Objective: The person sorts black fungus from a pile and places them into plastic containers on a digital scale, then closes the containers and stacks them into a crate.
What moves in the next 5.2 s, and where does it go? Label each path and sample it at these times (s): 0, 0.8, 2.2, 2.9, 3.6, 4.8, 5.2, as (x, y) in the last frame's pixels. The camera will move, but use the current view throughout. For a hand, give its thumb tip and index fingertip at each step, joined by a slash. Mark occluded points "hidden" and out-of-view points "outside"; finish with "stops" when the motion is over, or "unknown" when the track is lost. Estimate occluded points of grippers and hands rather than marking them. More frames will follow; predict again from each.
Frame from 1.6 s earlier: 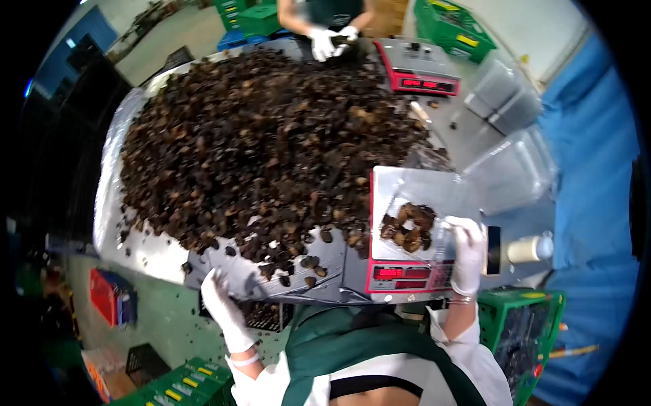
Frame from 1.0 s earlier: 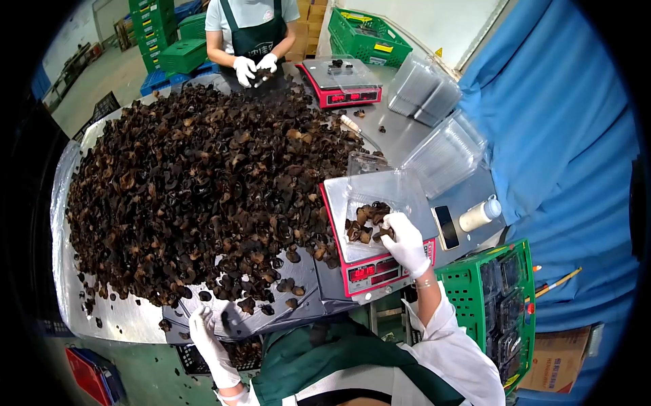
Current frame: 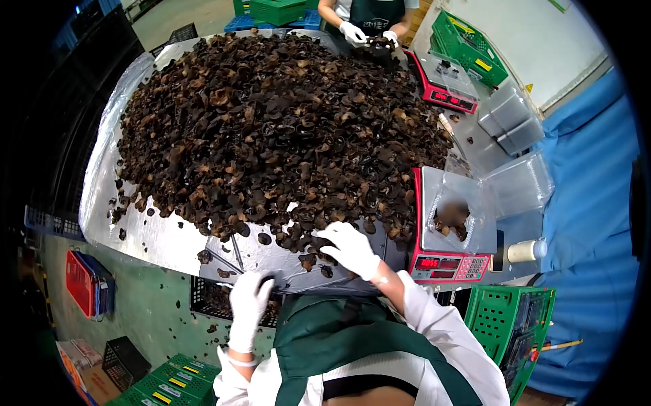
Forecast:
handful of black fungus: hidden hidden (368, 238) (450, 217) hidden hidden hidden
left hand: (272, 285)/(266, 272) (273, 281)/(262, 263) (291, 231)/(301, 229) (218, 267)/(203, 255) (305, 271)/(308, 262) (306, 264)/(310, 253) (337, 263)/(333, 259)
right hand: (325, 250)/(322, 236) (360, 267)/(363, 234) (384, 225)/(368, 215) (437, 217)/(443, 207) (361, 262)/(348, 250) (358, 262)/(354, 245) (371, 241)/(366, 238)

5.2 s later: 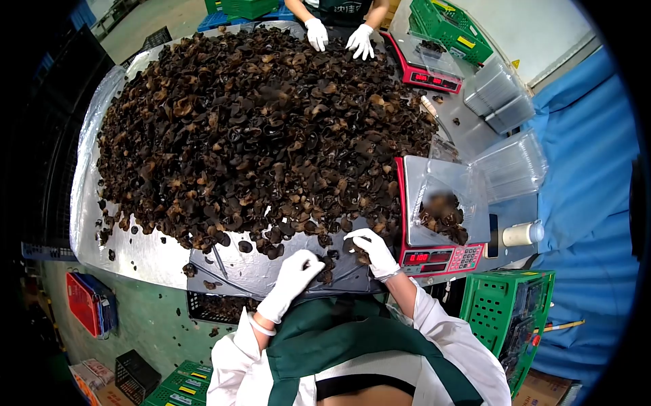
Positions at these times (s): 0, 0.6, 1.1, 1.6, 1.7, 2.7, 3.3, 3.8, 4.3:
handful of black fungus: (359, 253) (353, 247) (347, 242) (343, 244) (342, 244) (334, 241) (273, 246) (284, 254) (289, 256)
small clump of black fungus: hidden hidden (301, 265) (288, 272) (289, 275) (222, 301) hidden hidden hidden
left hand: (320, 266)/(316, 263) (323, 274)/(322, 264) (290, 255)/(299, 254) (288, 266)/(294, 260) (289, 268)/(294, 261) (222, 301)/(223, 289) (249, 254)/(242, 235) (255, 266)/(249, 261) (261, 241)/(252, 230)
right hand: (354, 240)/(348, 237) (325, 244)/(324, 235) (346, 231)/(343, 231) (345, 228)/(338, 230) (345, 229)/(337, 232) (331, 230)/(326, 233) (275, 252)/(270, 242) (282, 258)/(278, 252) (283, 255)/(280, 250)

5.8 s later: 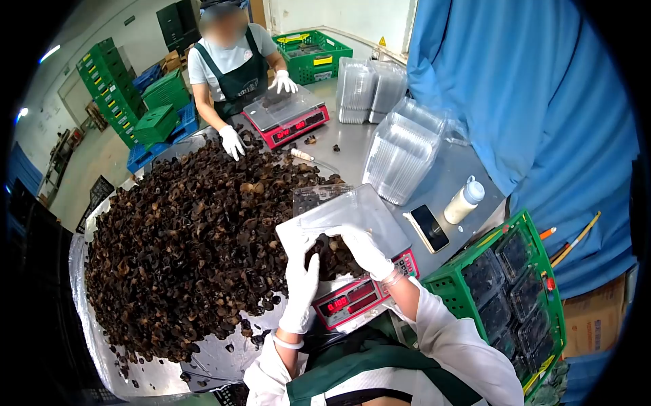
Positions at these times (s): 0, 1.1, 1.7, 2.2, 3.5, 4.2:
clear plastic clamshell container: (332, 235) (332, 235) (332, 235) (332, 235) (333, 262) (332, 314)
left hand: (312, 256)/(310, 242) (251, 321)/(248, 316) (247, 254)/(247, 250) (252, 250)/(258, 253) (296, 285)/(296, 274) (285, 294)/(287, 288)
right hand: (341, 232)/(331, 234) (317, 287)/(310, 270) (341, 283)/(336, 271) (352, 278)/(349, 268) (369, 271)/(374, 258) (371, 293)/(366, 267)

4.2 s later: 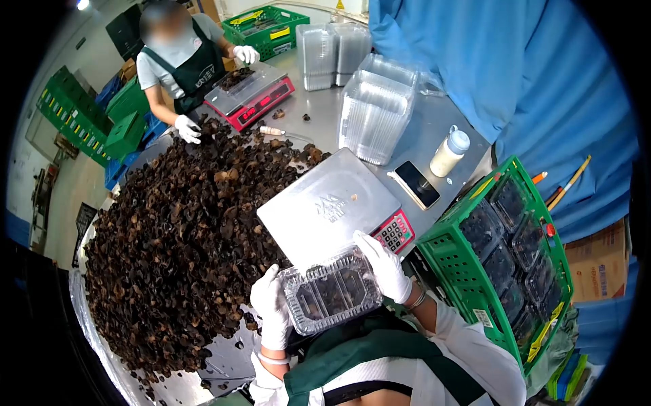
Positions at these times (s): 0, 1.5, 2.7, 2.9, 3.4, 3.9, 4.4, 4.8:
left hand: (278, 281)/(278, 275) (331, 316)/(328, 306) (246, 346)/(240, 345) (244, 350)/(239, 350) (282, 344)/(279, 334) (260, 334)/(249, 324) (250, 340)/(246, 339) (190, 359)/(177, 351)
right hand: (367, 264)/(357, 237) (382, 114)/(387, 112) (259, 331)/(259, 323) (264, 321)/(267, 319) (291, 326)/(280, 314) (273, 313)/(264, 316) (321, 227)/(319, 213) (190, 291)/(177, 253)

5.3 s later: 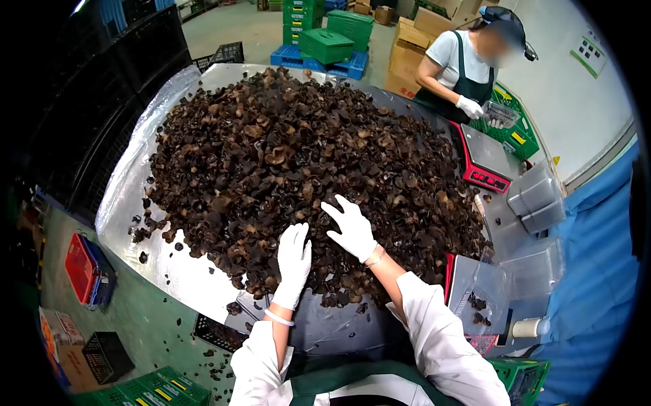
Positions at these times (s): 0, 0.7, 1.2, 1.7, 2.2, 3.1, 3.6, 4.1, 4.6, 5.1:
handful of black fungus: hidden hidden hidden hidden hidden (406, 326) (492, 317) (499, 310) (501, 308) (497, 314)
small clump of black fungus: hidden hidden hidden hidden hidden (367, 319) (453, 305) (483, 309) (491, 314) (489, 321)
left hand: (308, 243)/(304, 224) (325, 329)/(331, 314) (323, 317)/(326, 300) (310, 343)/(311, 329) (320, 336)/(331, 320) (360, 313)/(371, 311) (458, 302)/(460, 297) (490, 311)/(490, 301) (491, 318)/(501, 308) (495, 307)/(493, 307)
right hand: (331, 235)/(324, 204) (354, 329)/(341, 318) (352, 334)/(351, 305) (371, 353)/(376, 327) (343, 352)/(342, 324) (419, 311)/(405, 306) (502, 305)/(491, 298) (508, 299)/(497, 293) (507, 299)/(498, 293) (501, 303)/(494, 296)

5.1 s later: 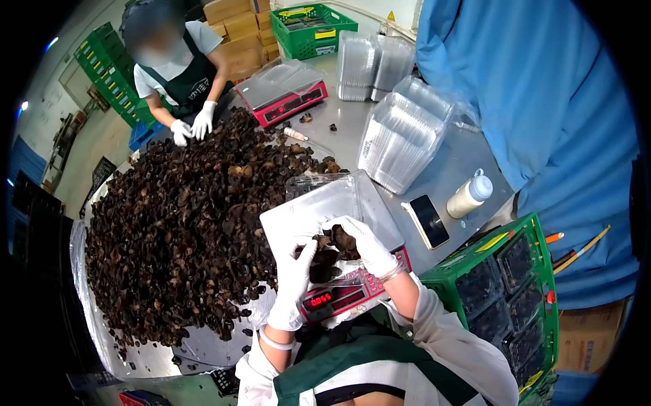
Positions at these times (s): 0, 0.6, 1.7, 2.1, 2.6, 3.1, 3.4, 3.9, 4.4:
handful of black fungus: (343, 242) (329, 256) hidden hidden hidden hidden hidden hidden hidden
handful of black fungus: hidden hidden hidden hidden hidden (227, 311) (225, 315) (261, 286) (319, 253)
left hand: (314, 244)/(313, 245) (202, 326)/(205, 325) (213, 348)/(206, 344) (219, 349)/(211, 340) (223, 350)/(218, 343) (218, 348)/(216, 345) (204, 324)/(215, 314) (230, 285)/(241, 270) (286, 244)/(289, 232)
right hand: (341, 225)/(328, 224) (357, 228)/(351, 226) (241, 335)/(234, 326) (217, 339)/(204, 325) (234, 332)/(218, 325) (231, 302)/(223, 302) (227, 305)/(217, 302) (296, 257)/(270, 254) (371, 228)/(338, 223)

